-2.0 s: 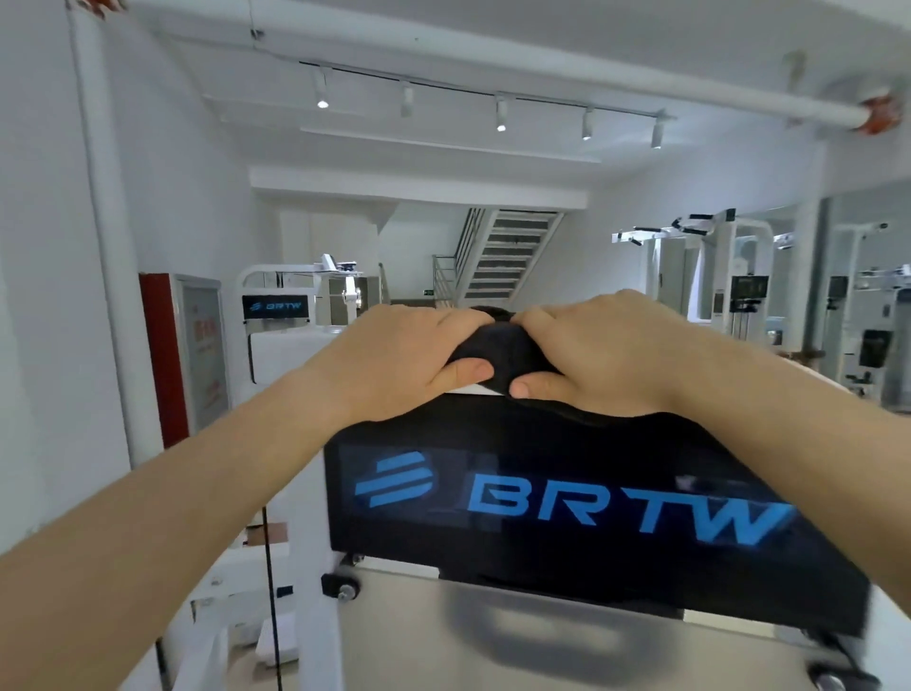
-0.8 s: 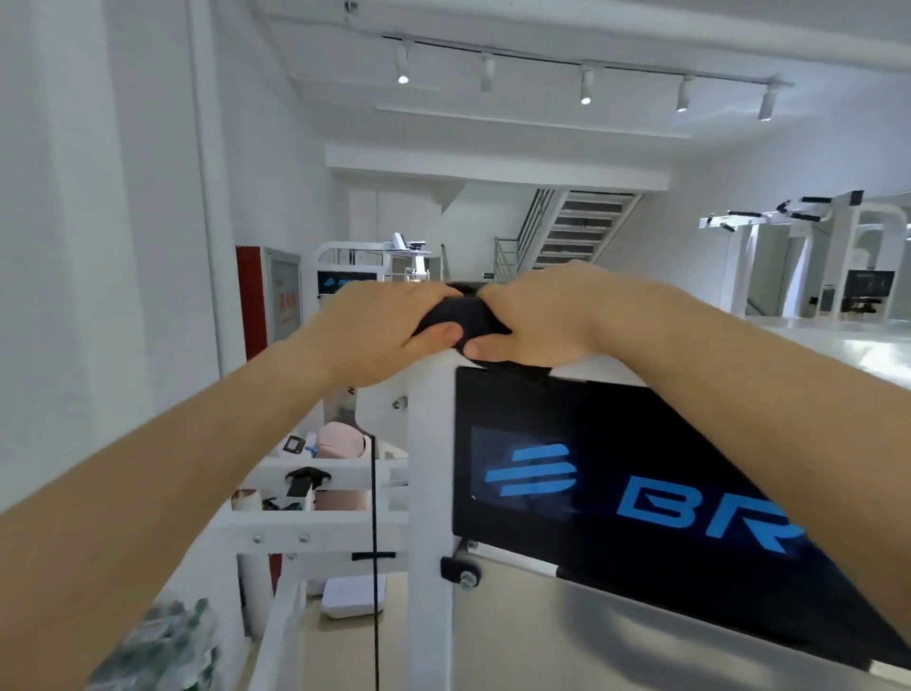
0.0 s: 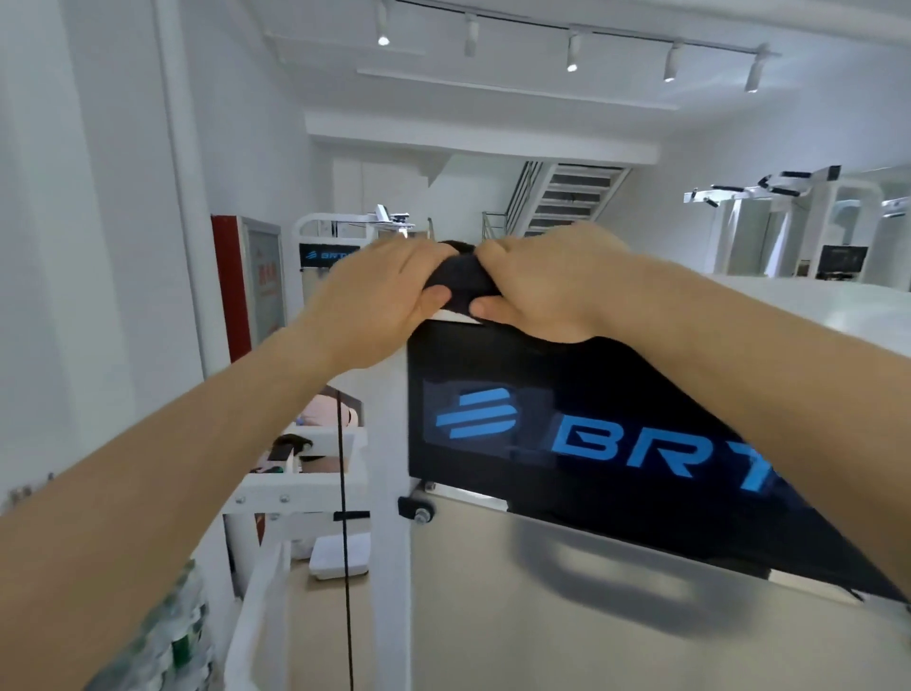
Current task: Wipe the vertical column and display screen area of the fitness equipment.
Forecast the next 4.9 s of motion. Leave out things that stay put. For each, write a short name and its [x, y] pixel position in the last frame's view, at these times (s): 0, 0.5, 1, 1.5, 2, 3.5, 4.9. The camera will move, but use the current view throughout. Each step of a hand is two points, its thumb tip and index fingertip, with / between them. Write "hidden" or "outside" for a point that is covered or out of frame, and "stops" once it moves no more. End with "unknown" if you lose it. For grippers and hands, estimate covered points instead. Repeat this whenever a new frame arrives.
black cleaning cloth: [464, 279] [370, 305] [494, 286] [727, 310] outside outside outside
left hand: [448, 284]/[452, 254] [380, 394]/[364, 341] [474, 305]/[477, 242] [692, 300]/[697, 227] outside outside outside
right hand: [466, 298]/[484, 260] [399, 387]/[364, 318] [509, 324]/[509, 232] [744, 329]/[744, 234] outside outside outside

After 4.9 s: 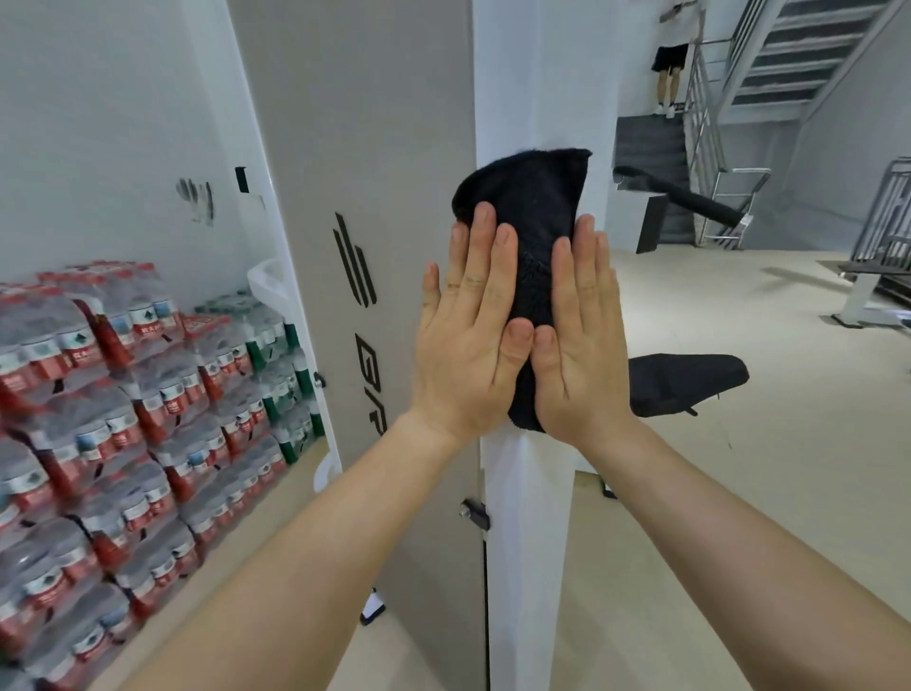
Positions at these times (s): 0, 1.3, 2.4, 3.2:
black cleaning cloth: [530, 271] [524, 548] [515, 680] outside
left hand: [527, 300]/[497, 225] [525, 587]/[499, 548] outside/[498, 663] [481, 672]/[497, 686]
right hand: [544, 304]/[563, 235] [531, 576]/[544, 536] outside/[535, 667] [539, 683]/[536, 687]

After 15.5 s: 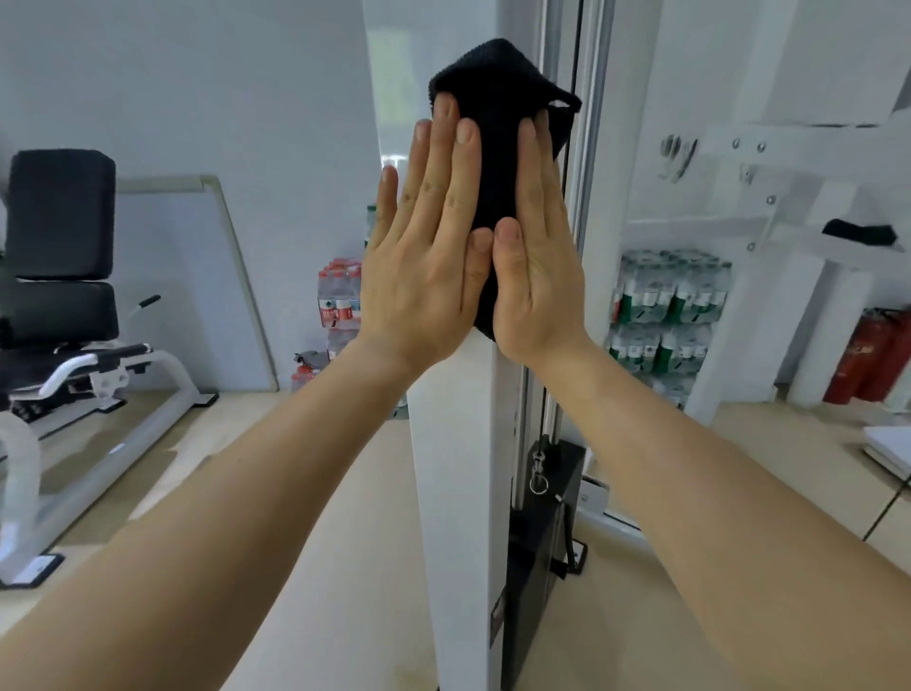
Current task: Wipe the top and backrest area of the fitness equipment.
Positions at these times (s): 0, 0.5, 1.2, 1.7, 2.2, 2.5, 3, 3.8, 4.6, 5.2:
black cleaning cloth: hidden hidden [502, 451] [499, 516] [497, 525] [496, 530] [493, 550] [486, 598] [484, 658] [494, 636]

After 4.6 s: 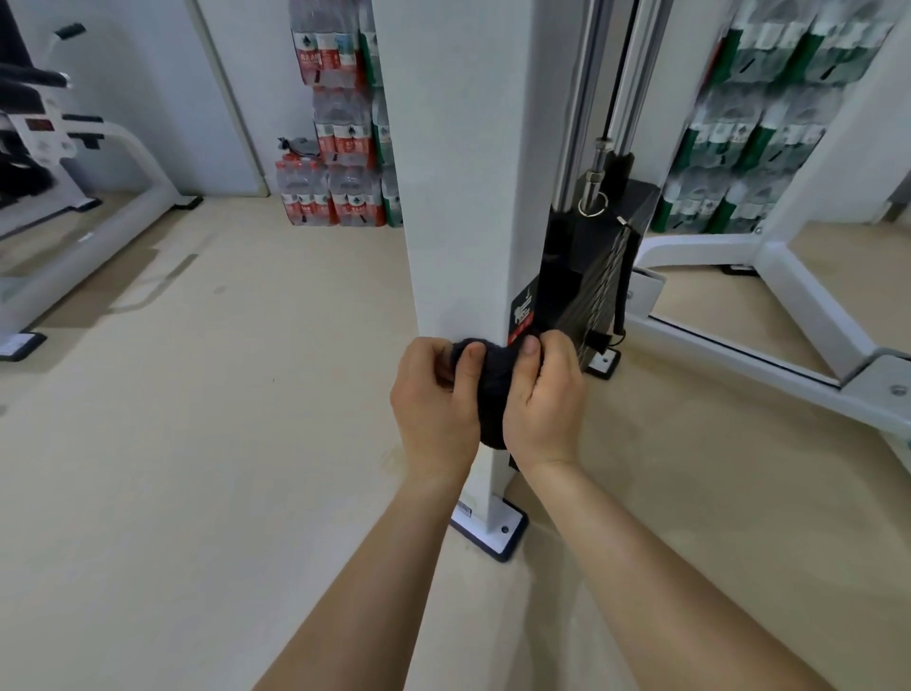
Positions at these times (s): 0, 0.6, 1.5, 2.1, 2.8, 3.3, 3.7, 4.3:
black cleaning cloth: [494, 385] [511, 352] [502, 435] [497, 475] [478, 523] [523, 575] outside hidden
left hand: [469, 342]/[460, 363] [452, 348]/[467, 369] [410, 458]/[428, 472] [432, 495]/[443, 511] [439, 505]/[445, 519] [428, 489]/[440, 483] [437, 488]/[467, 435] unknown
right hand: [532, 338]/[522, 358] [482, 340]/[539, 313] [474, 436]/[520, 420] [474, 472]/[514, 454] [474, 509]/[500, 495] [500, 532]/[508, 529] [535, 584]/[586, 607] unknown

